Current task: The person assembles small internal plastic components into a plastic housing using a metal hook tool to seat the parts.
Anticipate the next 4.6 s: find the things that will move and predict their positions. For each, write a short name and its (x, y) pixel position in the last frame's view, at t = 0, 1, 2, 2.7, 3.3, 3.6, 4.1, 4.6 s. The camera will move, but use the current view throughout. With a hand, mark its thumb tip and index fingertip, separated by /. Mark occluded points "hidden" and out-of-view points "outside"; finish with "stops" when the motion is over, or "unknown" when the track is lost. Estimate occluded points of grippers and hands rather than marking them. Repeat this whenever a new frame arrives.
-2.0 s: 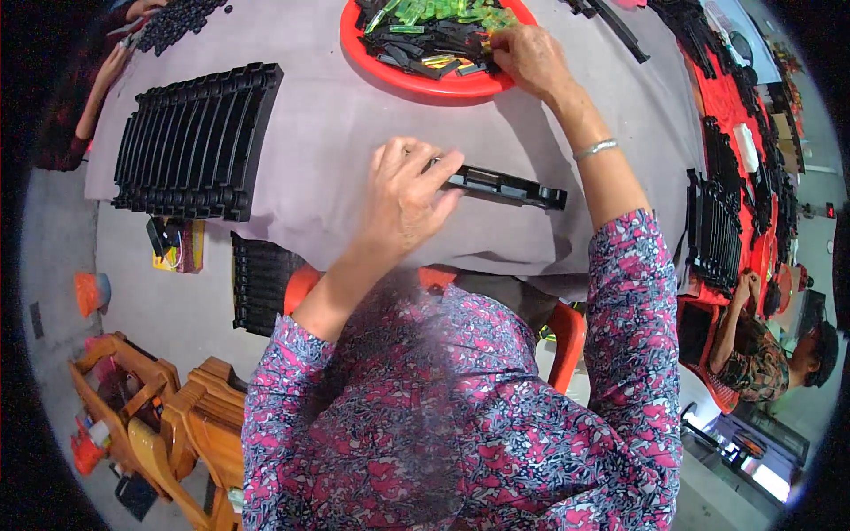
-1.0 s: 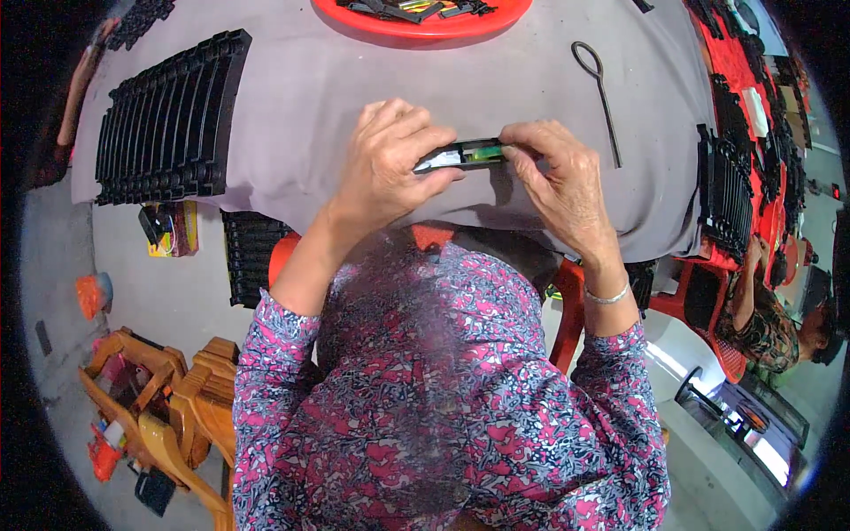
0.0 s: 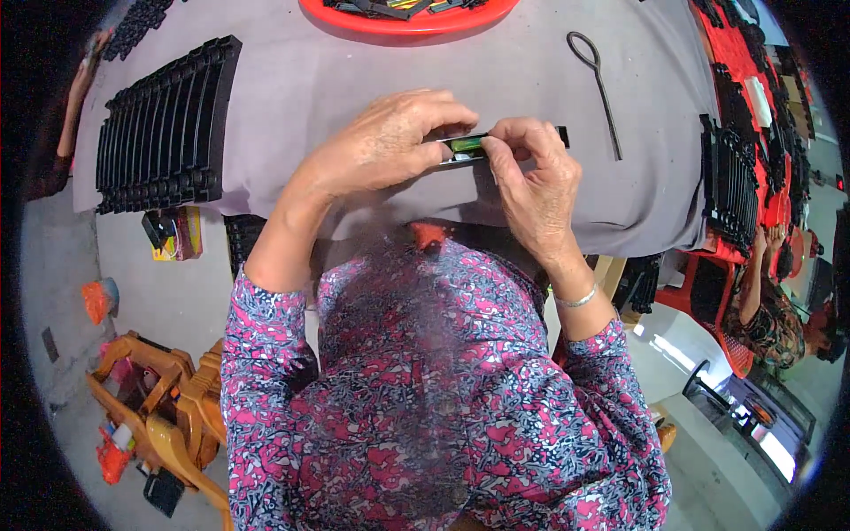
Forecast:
metal hook tool with loop handle: (599, 84) (599, 84) (599, 84) (593, 54) (645, 102) (574, 118) (554, 126) (559, 127)
small translucent green plastic insert: (466, 143) (469, 140) (448, 144) (461, 143) stops
left hand: (447, 151)/(464, 127) (451, 143)/(463, 123) (420, 158)/(446, 123) (449, 171)/(451, 137) stops
right hand: (489, 144)/(497, 142) (499, 149)/(496, 136) (479, 161)/(473, 142) (564, 37)/(589, 36) (694, 42)/(664, 63) (660, 54)/(602, 99) (594, 63)/(578, 119) (598, 54)/(579, 113)

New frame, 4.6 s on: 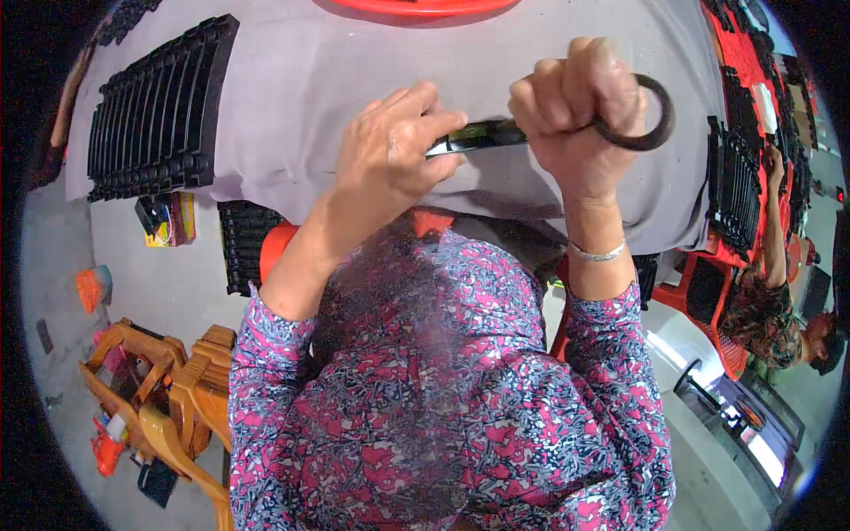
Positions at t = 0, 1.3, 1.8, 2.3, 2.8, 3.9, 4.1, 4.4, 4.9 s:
metal hook tool with loop handle: (574, 119) hidden (601, 89) stops
small black plastic insert: hidden hidden outside (460, 82) (494, 115) (472, 135) (469, 136) (471, 135) (477, 136)
left hand: (449, 161)/(455, 125) (457, 162)/(462, 132) (459, 162)/(462, 132) (460, 103)/(452, 68) (459, 124)/(478, 112) (442, 165)/(444, 112) stops
right hand: (621, 47)/(595, 106) outside outside (485, 86)/(488, 72) (501, 111)/(494, 121) (494, 134)/(498, 130) (492, 135)/(495, 129) (496, 130)/(504, 125) (497, 125)/(507, 126)

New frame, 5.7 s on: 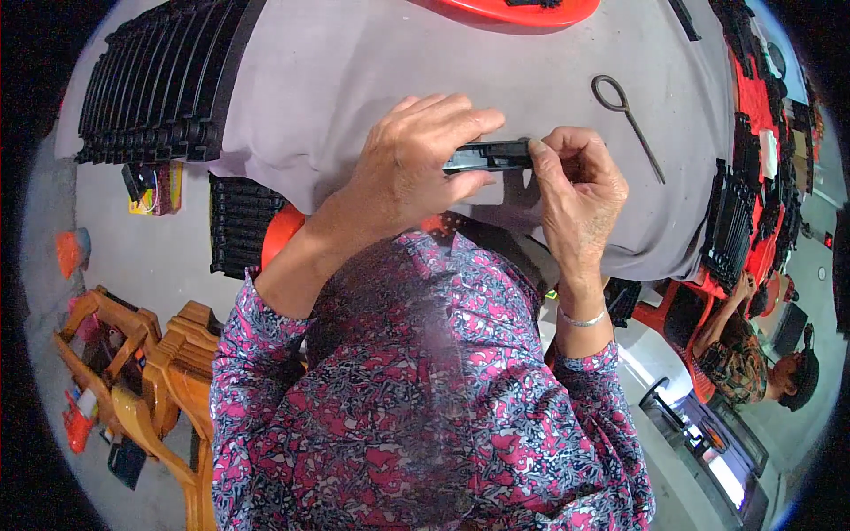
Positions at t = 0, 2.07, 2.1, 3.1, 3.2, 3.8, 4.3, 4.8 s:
long black plastic housing: (478, 157) (502, 145) (502, 145) (501, 148) (505, 148) stops
metal hook tool with loop handle: (634, 122) (634, 122) (634, 122) (634, 122) (629, 118) (634, 126) (659, 157) (631, 140)
left hand: (478, 179)/(495, 122) (456, 175)/(479, 158) (456, 175)/(478, 159) (456, 168)/(472, 147) (469, 171)/(488, 148) (491, 165)/(505, 146) (492, 170)/(511, 148) (495, 171)/(514, 148)
right hand: (537, 143)/(545, 146) (499, 174)/(500, 159) (499, 174)/(500, 159) (625, 122)/(635, 113) (616, 110)/(632, 101) (611, 104)/(615, 111) (714, 123)/(664, 157) (666, 83)/(632, 140)

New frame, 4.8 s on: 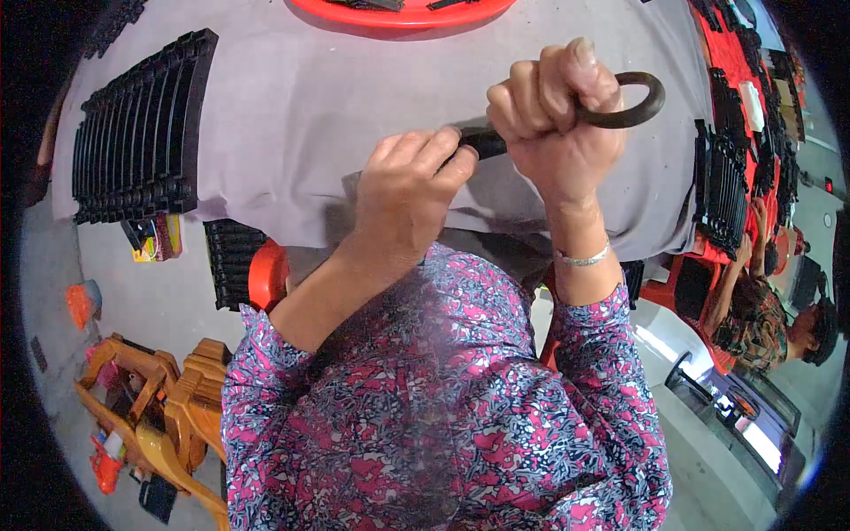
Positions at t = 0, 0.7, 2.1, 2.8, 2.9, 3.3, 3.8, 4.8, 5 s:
metal hook tool with loop handle: (558, 117) (592, 112) (585, 121) (590, 115) (591, 117) (576, 119) (593, 117) (660, 118) (613, 102)
left hand: (451, 177)/(467, 150) (452, 178)/(465, 148) (449, 176)/(467, 151) (446, 169)/(469, 151) (446, 170)/(471, 152) (450, 176)/(471, 155) (447, 175)/(470, 155) (441, 169)/(462, 143) (419, 177)/(431, 126)
right hand: (585, 45)/(568, 117) (618, 54)/(597, 118) (607, 69)/(586, 128) (613, 66)/(592, 123) (611, 66)/(591, 123) (600, 74)/(580, 126) (621, 74)/(596, 125) (680, 71)/(655, 122) (580, 81)/(575, 87)

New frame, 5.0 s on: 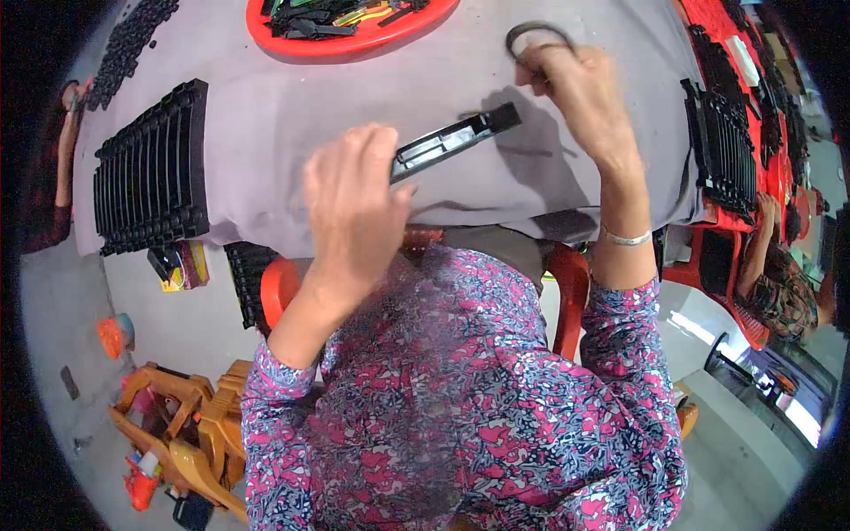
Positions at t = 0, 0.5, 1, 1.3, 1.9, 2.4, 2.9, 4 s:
long black plastic housing: (420, 155) (421, 158) (438, 156) (446, 158) (463, 153) (459, 161) stops
metal hook tool with loop handle: (564, 73) (522, 176) (585, 138) (569, 91) (545, 72) (537, 69) (546, 79) (540, 74)
left hand: (399, 182)/(395, 133) (360, 142)/(373, 100) (437, 166)/(392, 101) (466, 190)/(425, 99) (464, 210)/(470, 175) (454, 218)/(481, 179) (458, 221)/(473, 193) (457, 218)/(473, 193)
right hand: (529, 61)/(529, 68) (500, 172)/(491, 171) (600, 93)/(588, 148) (624, 31)/(598, 96) (575, 19)/(568, 73) (560, 12)/(554, 72) (572, 25)/(567, 78) (556, 24)/(554, 80)

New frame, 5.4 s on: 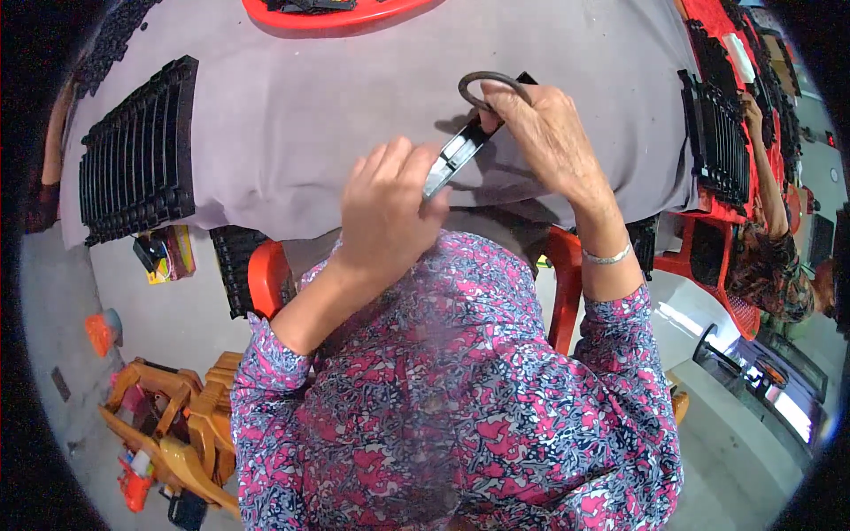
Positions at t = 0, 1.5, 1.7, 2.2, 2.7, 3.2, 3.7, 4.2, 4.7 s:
long black plastic housing: (449, 162) (386, 167) (341, 175) (196, 126) (192, 118) (198, 130) stops
metal hook tool with loop handle: (511, 106) (469, 180) (509, 174) (495, 110) (496, 119) (495, 114) (508, 83) (513, 79) (513, 79)
left hand: (438, 190)/(433, 152) (396, 193)/(379, 156) (338, 208)/(316, 173) (217, 159)/(186, 156) (216, 156)/(171, 150) (163, 207)/(135, 211) (245, 212)/(250, 209) (311, 215)/(301, 206) (315, 218)/(302, 205)
right hand: (491, 114)/(478, 98) (391, 208)/(418, 179) (389, 189)/(420, 166) (449, 95)/(463, 104) (435, 104)/(460, 112) (440, 105)/(463, 103) (473, 78)/(476, 63) (506, 197)/(507, 189) (511, 212)/(505, 196)

